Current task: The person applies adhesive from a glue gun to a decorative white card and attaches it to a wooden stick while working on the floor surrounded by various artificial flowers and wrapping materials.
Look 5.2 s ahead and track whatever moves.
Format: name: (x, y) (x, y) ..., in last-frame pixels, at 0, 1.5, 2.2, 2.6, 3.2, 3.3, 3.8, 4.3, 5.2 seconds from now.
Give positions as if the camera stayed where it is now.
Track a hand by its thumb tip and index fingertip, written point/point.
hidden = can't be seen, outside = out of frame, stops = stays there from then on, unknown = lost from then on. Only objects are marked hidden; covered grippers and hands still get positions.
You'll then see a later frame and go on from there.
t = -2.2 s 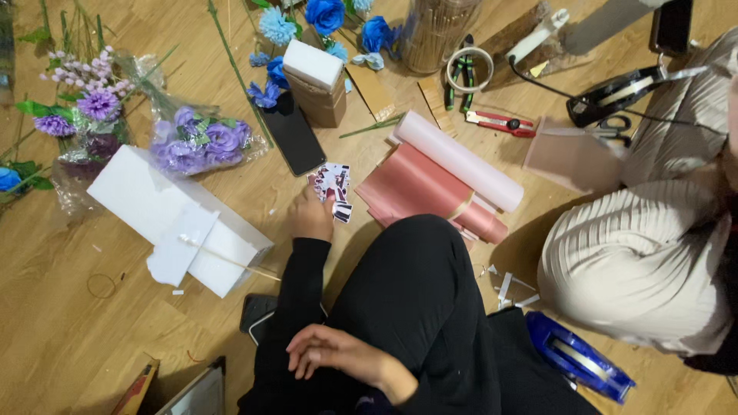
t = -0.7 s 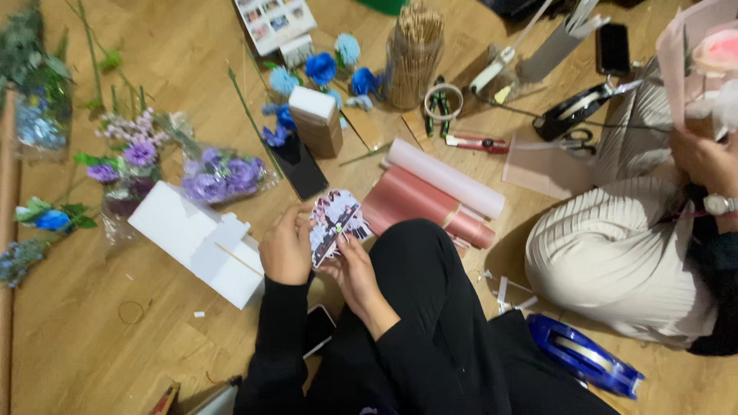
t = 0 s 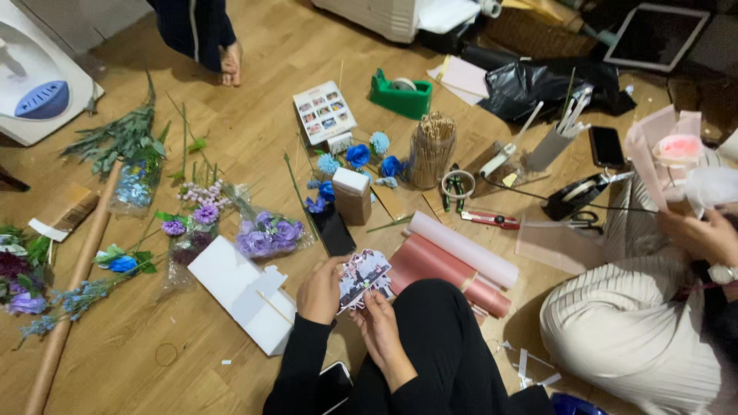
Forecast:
long scalloped paper cutout: (364, 279) (354, 293) (469, 205) (436, 190) (423, 179) (428, 178) (433, 181) (430, 182) (424, 181)
white hot glue gun: (497, 159) (497, 159) (497, 159) (508, 152) (516, 136) (512, 139) (477, 178) (471, 182) (474, 192)
left hand: (336, 273)/(349, 260) (329, 256)/(350, 248) (449, 207)/(444, 192) (418, 195)/(420, 191) (409, 193)/(411, 187) (414, 192)/(411, 186) (420, 199)/(416, 190) (418, 200)/(413, 194) (412, 199)/(407, 193)
right hand: (365, 293)/(362, 301) (399, 293)/(391, 299) (504, 213)/(496, 218) (499, 152)/(513, 161) (511, 159)/(520, 150) (512, 168)/(524, 156) (471, 190)/(475, 202) (465, 191)/(470, 201) (471, 201)/(478, 210)

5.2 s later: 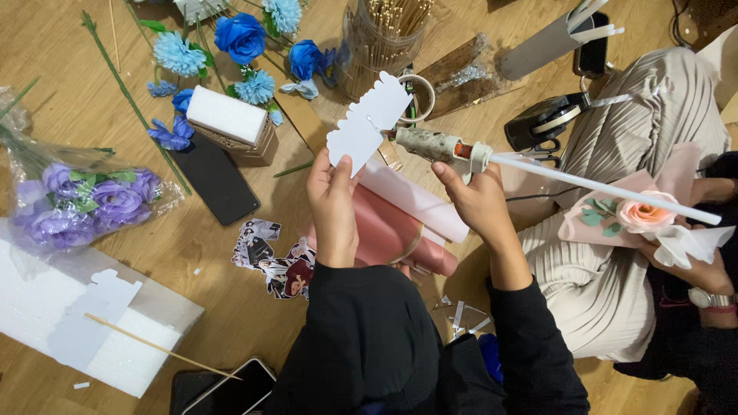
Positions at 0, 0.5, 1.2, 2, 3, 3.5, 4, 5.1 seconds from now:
long scalloped paper cutout: (368, 123) (347, 118) (270, 132) (291, 138) (385, 156) (407, 166) (418, 174) (440, 195)
white hot glue gun: (445, 149) (518, 59) (443, 91) stops
wooden skewer: hidden hidden hidden hidden (402, 204) (421, 206) (426, 216) (439, 235)
left hand: (348, 158)/(338, 140) (331, 158)/(318, 139) (263, 172)/(244, 167) (277, 169)/(254, 157) (364, 181)/(349, 157) (386, 195)/(375, 162) (388, 217)/(390, 171) (434, 215)/(437, 176)
right hand: (438, 161)/(445, 174) (503, 72)/(495, 85) (471, 24)/(483, 47) (427, 270)/(418, 271) (412, 236)/(397, 223) (419, 228)/(414, 215) (428, 237)/(424, 223) (441, 252)/(435, 238)

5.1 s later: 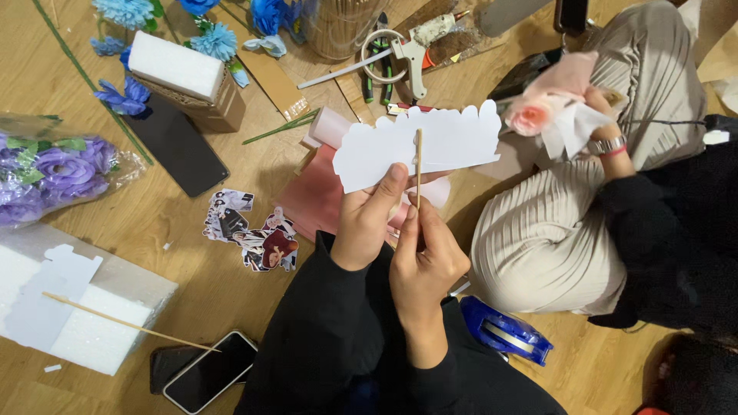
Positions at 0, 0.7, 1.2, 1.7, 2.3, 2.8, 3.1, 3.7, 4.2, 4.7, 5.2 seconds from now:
long scalloped paper cutout: (416, 145) (509, 200) (539, 249) (542, 257) (548, 261) (550, 266) (561, 278) (550, 278) (560, 287) (554, 281) (552, 285)
wooden skewer: (417, 190) (478, 276) (503, 301) (503, 310) (510, 311) (515, 315) (527, 325) (505, 324) (514, 338) (509, 338) (507, 330)
left hand: (410, 167)/(412, 125) (495, 213)/(513, 203) (529, 255)/(532, 274) (530, 257)/(525, 277) (535, 258)/(531, 283) (540, 263)/(537, 286) (549, 273)/(547, 299) (542, 285)/(544, 290) (547, 276)/(550, 296) (549, 280)/(547, 285) (552, 280)/(546, 264)
right hand: (419, 207)/(413, 193) (547, 328)/(541, 320) (528, 327)/(527, 322) (546, 321)/(530, 319) (542, 339)/(531, 347) (544, 349)/(542, 349) (535, 349)/(529, 348) (598, 358)/(603, 345) (577, 319)/(648, 283) (569, 312)/(637, 274) (559, 301)/(645, 274)

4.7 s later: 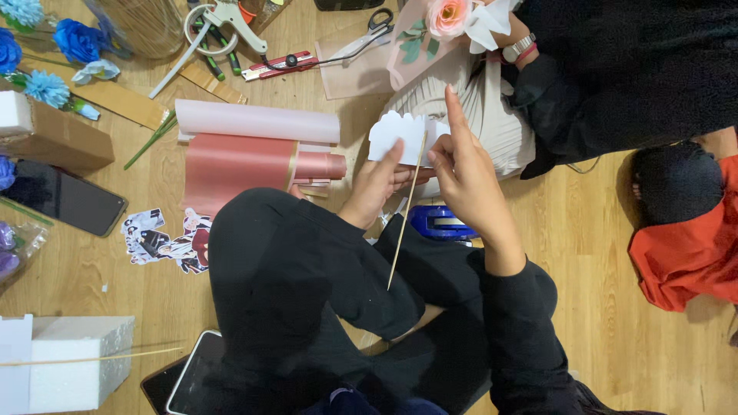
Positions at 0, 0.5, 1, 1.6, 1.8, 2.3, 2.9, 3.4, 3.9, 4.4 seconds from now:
long scalloped paper cutout: (409, 139) (407, 142) (406, 136) (364, 153) (355, 149) (351, 156) (256, 268) (253, 290) (249, 291) (246, 291)
wooden skewer: (407, 210) (397, 201) (385, 203) (373, 234) (367, 235) (362, 243) (240, 377) (244, 406) (241, 401) (242, 399)
left hand: (403, 139)/(421, 150) (403, 138)/(405, 130) (404, 143)/(397, 116) (363, 155)/(364, 143) (353, 151)/(359, 147) (347, 158)/(354, 155) (254, 270)/(252, 246) (249, 275)/(269, 267) stops
right hand: (432, 158)/(450, 91) (421, 154)/(453, 86) (502, 182)/(501, 191) (489, 213)/(488, 214) (498, 217)/(498, 220) (500, 218)/(502, 221) (487, 208)/(489, 200) (283, 272)/(262, 212) (279, 272)/(269, 209) (272, 279)/(258, 218)

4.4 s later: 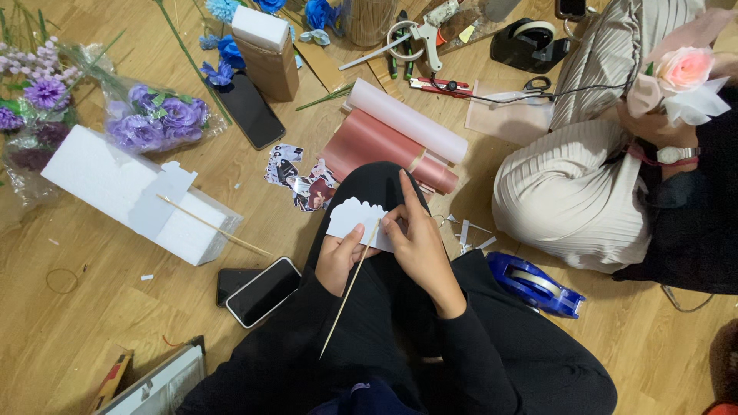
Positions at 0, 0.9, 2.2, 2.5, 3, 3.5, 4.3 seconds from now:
long scalloped paper cutout: (363, 225) (374, 238) (97, 195) (98, 193) (117, 198) stops
notched paper cutout: (284, 166) (284, 166) (284, 166) (284, 166) (284, 166) (290, 156) (273, 142)
wooden skewer: (349, 288) (354, 285) (159, 230) (156, 230) (153, 240) stops
left hand: (363, 222)/(374, 218) (374, 235)/(361, 215) (64, 200)/(102, 203) (64, 185)/(98, 203) (266, 171)/(245, 155) (298, 176)/(265, 146) (273, 155)/(258, 120)
right hand: (387, 226)/(402, 173) (398, 236)/(397, 211) (397, 230)/(394, 227) (402, 232)/(398, 228) (406, 229)/(404, 224) (408, 231)/(405, 225) (402, 243)/(390, 241)

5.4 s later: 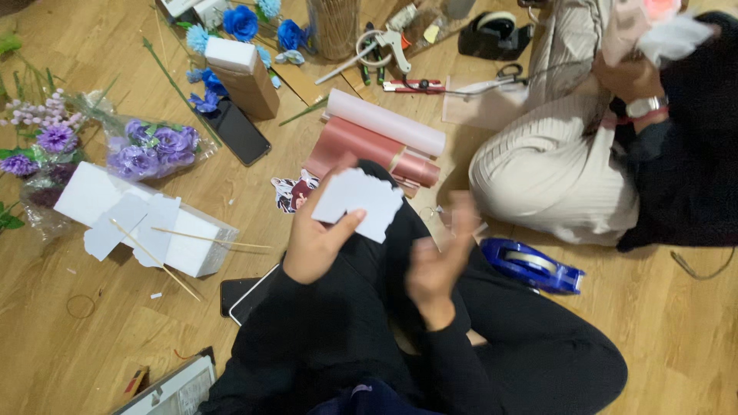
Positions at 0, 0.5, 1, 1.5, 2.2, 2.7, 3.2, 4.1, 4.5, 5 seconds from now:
notched paper cutout: (357, 203) (275, 53) (281, 13) (266, 18) (313, 18) (305, 16) (298, 15) (262, 2) (261, 13) (265, 16)
white hot glue gun: (393, 32) (393, 32) (395, 24) (398, 17) (374, 41) (377, 49) (407, 23) (400, 24) (414, 1) (414, 1)
left hand: (361, 214)/(342, 165) (273, 73)/(248, 45) (270, 55)/(265, 54) (269, 66)/(264, 72) (311, 59)/(305, 63) (304, 57)/(298, 63) (297, 57)/(290, 62) (252, 62)/(244, 69) (250, 68)/(244, 71) (256, 66)/(253, 72)
right hand: (421, 244)/(448, 208) (443, 166)/(442, 165) (396, 58)/(407, 40) (393, 34)/(397, 40) (365, 61)/(379, 70) (370, 70)/(383, 76) (400, 35)/(396, 65) (396, 44)/(404, 56) outside outside

